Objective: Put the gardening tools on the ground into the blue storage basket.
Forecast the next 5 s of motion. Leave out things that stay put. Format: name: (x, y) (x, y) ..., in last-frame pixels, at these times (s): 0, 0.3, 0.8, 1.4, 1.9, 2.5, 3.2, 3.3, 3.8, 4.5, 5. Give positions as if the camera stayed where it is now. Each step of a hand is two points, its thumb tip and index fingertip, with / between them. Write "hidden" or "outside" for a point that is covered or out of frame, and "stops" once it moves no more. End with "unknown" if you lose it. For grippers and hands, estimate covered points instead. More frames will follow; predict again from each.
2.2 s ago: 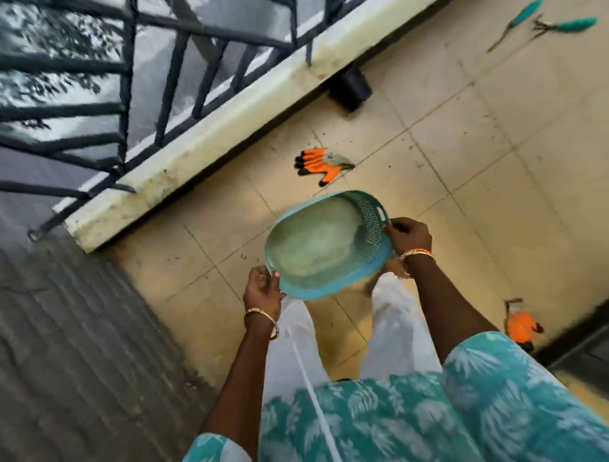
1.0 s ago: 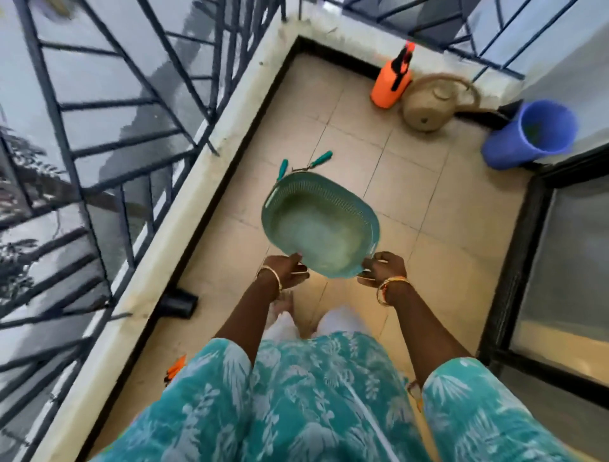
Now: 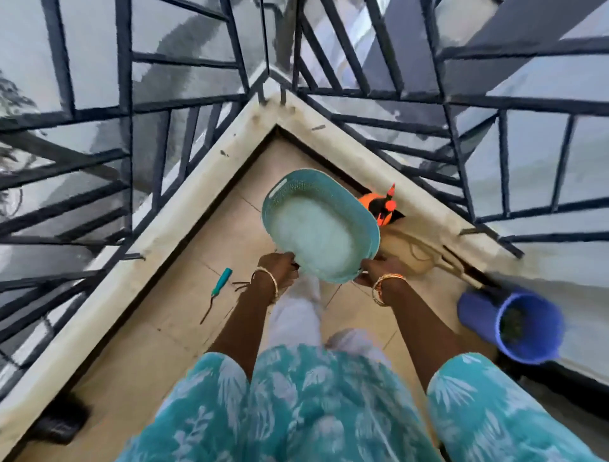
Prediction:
blue plastic basket: (321, 225) (306, 195) (297, 170) (287, 162) (291, 158) stops
three-pronged hand rake with teal handle: (242, 285) (242, 285) (242, 285) (242, 285) (242, 285) (242, 285) (255, 283) (256, 282) (254, 282) (275, 211) (287, 157)
left hand: (293, 256)/(297, 261) (293, 211)/(296, 210) (292, 182)/(289, 180) (296, 183)/(278, 177) (296, 207)/(282, 202) (295, 271)/(269, 267) (269, 306)/(267, 305) (268, 303)/(267, 300) (259, 284)/(261, 286) (280, 208)/(279, 211) (281, 171)/(281, 172)
right hand: (359, 266)/(361, 259) (339, 213)/(341, 207) (316, 187)/(317, 184) (310, 178)/(310, 178) (318, 170)/(323, 169) (297, 227)/(291, 220) (275, 280)/(266, 273) (274, 279)/(267, 272) (273, 278)/(268, 271) (292, 223)/(294, 216) (291, 171)/(293, 164)

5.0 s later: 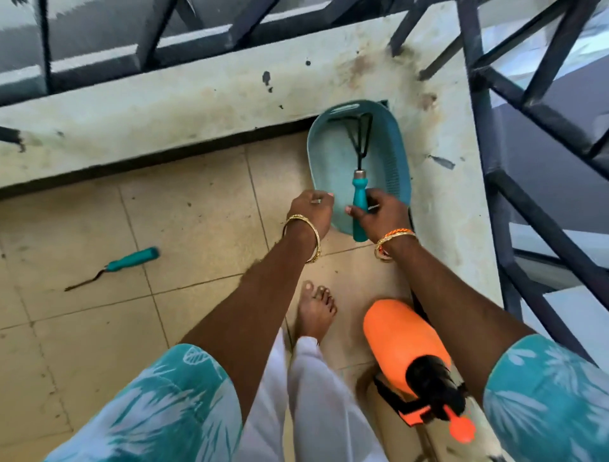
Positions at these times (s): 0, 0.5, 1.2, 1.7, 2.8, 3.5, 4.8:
thin weeder with teal handle: (113, 267) (113, 267) (113, 267) (113, 267) (117, 269) (257, 248) (357, 168)
left hand: (328, 193)/(328, 195) (320, 188)/(317, 182) (283, 203)/(271, 188) (164, 318)/(151, 306) (100, 324)/(94, 316) (215, 225)/(222, 224) (339, 178)/(344, 161)
right hand: (346, 204)/(359, 194) (347, 189)/(356, 179) (358, 184)/(357, 173) (228, 267)/(208, 251) (126, 275)/(128, 261) (269, 269)/(274, 255) (356, 184)/(362, 177)

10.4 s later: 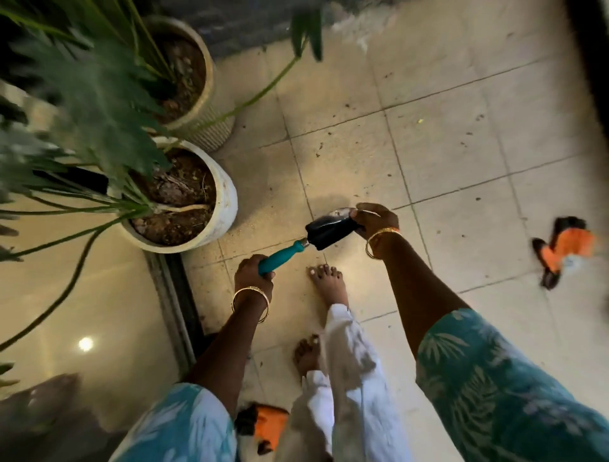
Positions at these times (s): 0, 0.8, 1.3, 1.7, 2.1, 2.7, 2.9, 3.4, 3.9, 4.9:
black trowel with teal handle: (309, 241) outside outside outside outside outside outside outside outside outside
left hand: (267, 275)/(265, 260) outside outside outside outside outside outside outside outside outside
right hand: (338, 261)/(338, 251) outside unknown

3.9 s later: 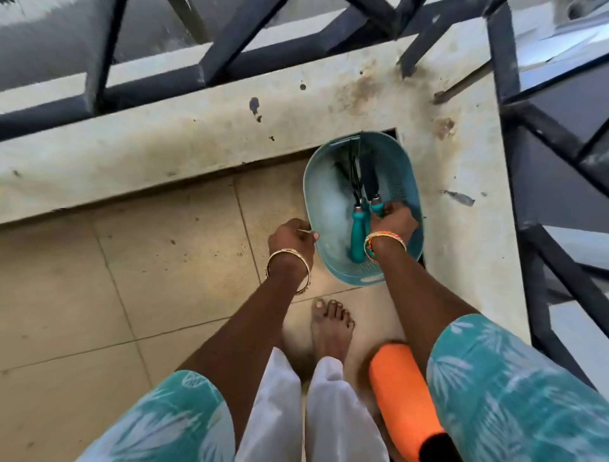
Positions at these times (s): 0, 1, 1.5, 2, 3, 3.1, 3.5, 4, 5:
black trowel with teal handle: (374, 198) (409, 225) hidden hidden hidden hidden hidden hidden hidden
left hand: (312, 238)/(311, 233) (290, 358)/(255, 282) unknown
right hand: (378, 212)/(384, 208) (418, 295)/(435, 241) unknown

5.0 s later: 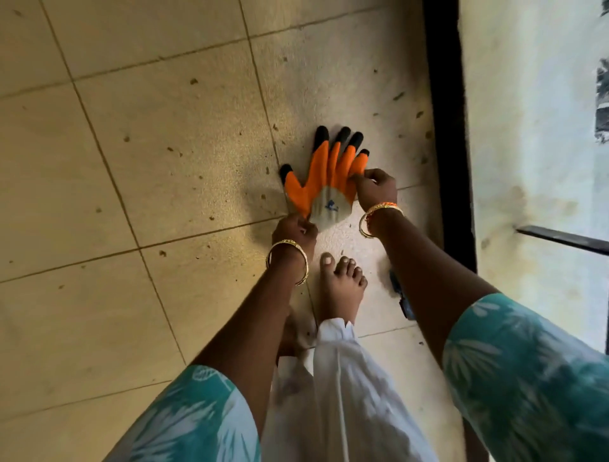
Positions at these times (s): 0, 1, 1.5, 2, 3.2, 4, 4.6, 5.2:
orange and grey gardening glove: (326, 181) outside hidden outside outside outside stops

